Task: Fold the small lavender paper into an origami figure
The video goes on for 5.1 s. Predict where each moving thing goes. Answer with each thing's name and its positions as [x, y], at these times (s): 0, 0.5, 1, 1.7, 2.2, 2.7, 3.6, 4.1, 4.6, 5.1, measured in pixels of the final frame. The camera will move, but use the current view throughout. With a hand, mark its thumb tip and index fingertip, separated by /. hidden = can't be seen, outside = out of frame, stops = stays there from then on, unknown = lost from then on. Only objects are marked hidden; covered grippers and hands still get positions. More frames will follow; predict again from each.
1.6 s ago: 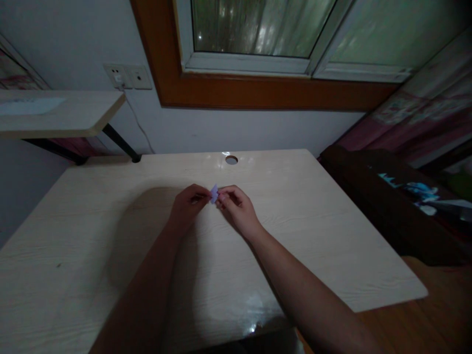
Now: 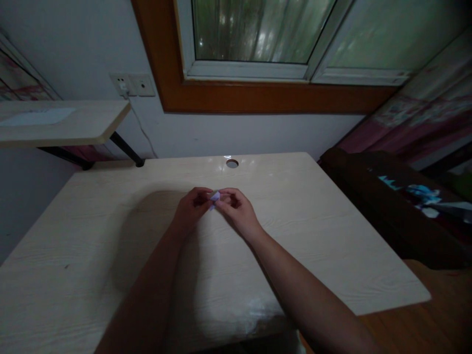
left hand: [213, 203]/[211, 193] [214, 204]/[214, 194] [208, 194]/[207, 187] [216, 197]/[212, 190] [215, 196]/[211, 188] [216, 197]/[213, 188] [218, 201]/[217, 199] [217, 201]/[217, 200] [218, 198]/[212, 197] [220, 201]/[213, 197]
right hand: [217, 203]/[220, 193] [220, 201]/[221, 193] [223, 192]/[221, 190] [223, 195]/[222, 191] [221, 197]/[220, 192] [219, 200]/[217, 198] [222, 198]/[221, 197] stops

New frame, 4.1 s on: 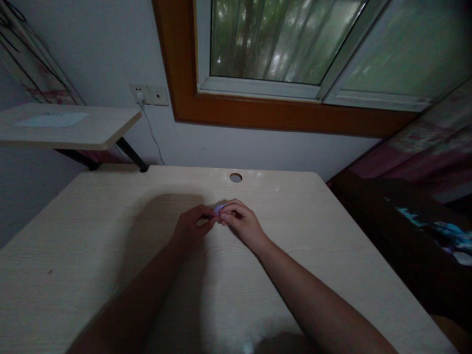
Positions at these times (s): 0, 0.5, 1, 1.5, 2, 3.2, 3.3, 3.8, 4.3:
right hand: [221, 216]/[221, 215] [222, 215]/[220, 216] [223, 214]/[221, 215] [222, 214]/[220, 215] [222, 214]/[221, 212] [221, 213]/[222, 208] [223, 212]/[224, 204] [221, 213]/[222, 208] [223, 213]/[221, 212]

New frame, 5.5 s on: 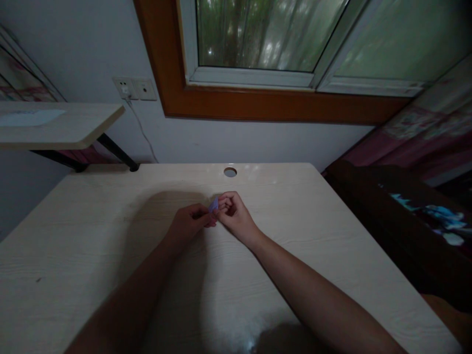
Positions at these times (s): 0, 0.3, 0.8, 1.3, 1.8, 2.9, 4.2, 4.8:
left hand: [215, 215]/[212, 218] [212, 214]/[210, 217] [212, 213]/[210, 216] [210, 210]/[211, 211] [211, 211]/[211, 212] [214, 213]/[211, 220] [208, 212]/[206, 209] [209, 212]/[207, 211]
right hand: [214, 211]/[220, 201] [216, 209]/[215, 206] [215, 211]/[214, 209] [214, 211]/[213, 210] [218, 209]/[214, 211] [217, 206]/[221, 201] [213, 211]/[217, 204] [213, 211]/[215, 206]

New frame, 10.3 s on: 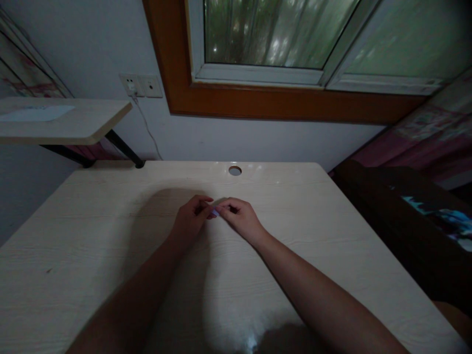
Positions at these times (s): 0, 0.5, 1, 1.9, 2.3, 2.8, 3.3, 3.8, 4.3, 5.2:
left hand: [214, 207]/[212, 202] [210, 204]/[209, 196] [216, 209]/[209, 193] [213, 207]/[210, 197] [218, 214]/[214, 197] [212, 206]/[207, 193] [209, 203]/[206, 197] [211, 207]/[214, 201] [212, 207]/[214, 202] [215, 208]/[213, 207]

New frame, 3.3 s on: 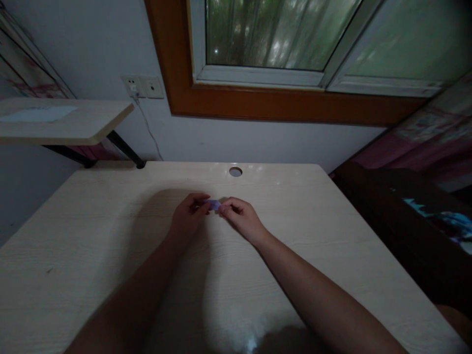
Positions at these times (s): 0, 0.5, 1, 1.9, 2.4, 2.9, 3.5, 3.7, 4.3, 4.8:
small folded lavender paper: [215, 205] [216, 206] [216, 206] [217, 209] [217, 210] [216, 207] [217, 213] stops
left hand: [210, 204]/[207, 198] [212, 207]/[214, 202] [213, 208]/[215, 203] [216, 209]/[214, 208] [215, 208]/[213, 210] [210, 205]/[209, 207] [216, 211]/[215, 214] stops

